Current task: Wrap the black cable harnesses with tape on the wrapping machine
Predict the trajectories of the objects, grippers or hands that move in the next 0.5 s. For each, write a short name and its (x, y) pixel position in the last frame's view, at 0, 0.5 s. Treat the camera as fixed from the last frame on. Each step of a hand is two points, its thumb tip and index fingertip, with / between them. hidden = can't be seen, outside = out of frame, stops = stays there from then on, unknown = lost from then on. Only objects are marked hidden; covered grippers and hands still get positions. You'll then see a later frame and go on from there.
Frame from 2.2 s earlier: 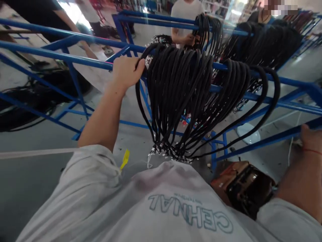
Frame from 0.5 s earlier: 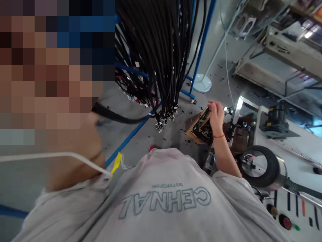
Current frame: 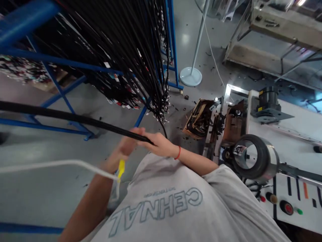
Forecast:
black cable harness: (121, 131) (156, 132)
left hand: (134, 150)/(143, 136) (175, 93)/(169, 106)
right hand: (136, 143)/(142, 146) (174, 154)/(173, 146)

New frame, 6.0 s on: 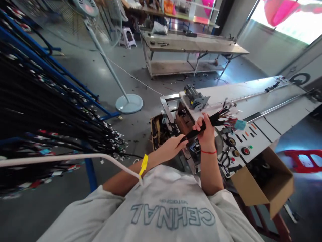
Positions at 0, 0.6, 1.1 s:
black cable harness: (194, 134) (180, 132) (168, 139)
left hand: (187, 142)/(184, 145) (143, 138)/(142, 137) unknown
right hand: (210, 112)/(207, 117) (222, 116)/(218, 114) (202, 124)/(204, 119)

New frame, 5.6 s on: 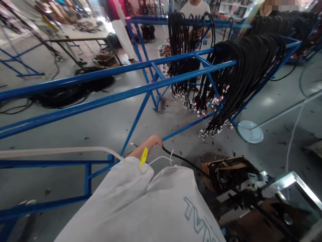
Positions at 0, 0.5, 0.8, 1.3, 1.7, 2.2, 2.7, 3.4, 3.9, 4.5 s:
black cable harness: hidden (286, 236) outside (224, 217) (232, 230) outside outside outside outside outside

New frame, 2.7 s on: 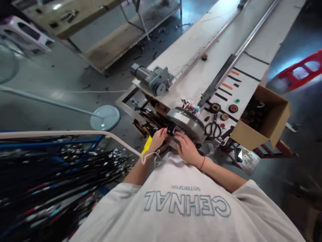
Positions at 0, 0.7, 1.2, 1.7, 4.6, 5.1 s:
black cable harness: (170, 132) (173, 135) (175, 136) (170, 131) (168, 139) (168, 143)
left hand: (167, 129)/(168, 133) (172, 138)/(172, 140) (178, 142)/(177, 146) (168, 136)/(170, 136) (171, 142)/(169, 144) (169, 149)/(169, 151)
right hand: (178, 141)/(175, 135) (177, 138)/(177, 134) (172, 134)/(177, 134) (175, 137)/(179, 135) (233, 104)/(234, 101) (232, 104)/(235, 101)

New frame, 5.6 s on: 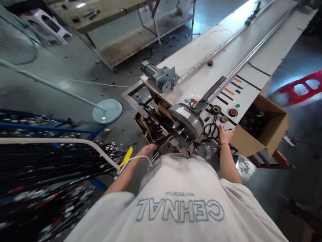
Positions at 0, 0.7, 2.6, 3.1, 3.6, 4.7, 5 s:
black cable harness: (164, 141) (177, 128) hidden (187, 111) (171, 134) (174, 131) (170, 139)
left hand: (159, 143)/(158, 149) (175, 131)/(172, 139) unknown
right hand: (221, 125)/(234, 130) (224, 124)/(233, 128) (205, 85)/(208, 93) (205, 86)/(209, 92) unknown

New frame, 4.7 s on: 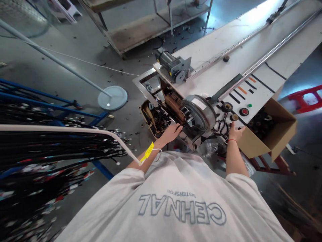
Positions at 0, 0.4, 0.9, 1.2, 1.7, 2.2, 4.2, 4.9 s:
black cable harness: (184, 124) (179, 130) (184, 124) (184, 127) (175, 135) (178, 129) (184, 125) (179, 131)
left hand: (182, 127)/(181, 131) (173, 134)/(172, 140) (181, 128)/(179, 134) (184, 132)/(180, 134) (161, 147)/(161, 150) (171, 137)/(172, 138) (179, 132)/(179, 136) (176, 139)/(175, 141)
right hand: (232, 122)/(244, 127) (232, 122)/(244, 127) (232, 123)/(244, 128) (233, 122)/(244, 128) (232, 123)/(244, 128) (232, 123)/(244, 128) (239, 124)/(253, 127) (231, 124)/(239, 131)

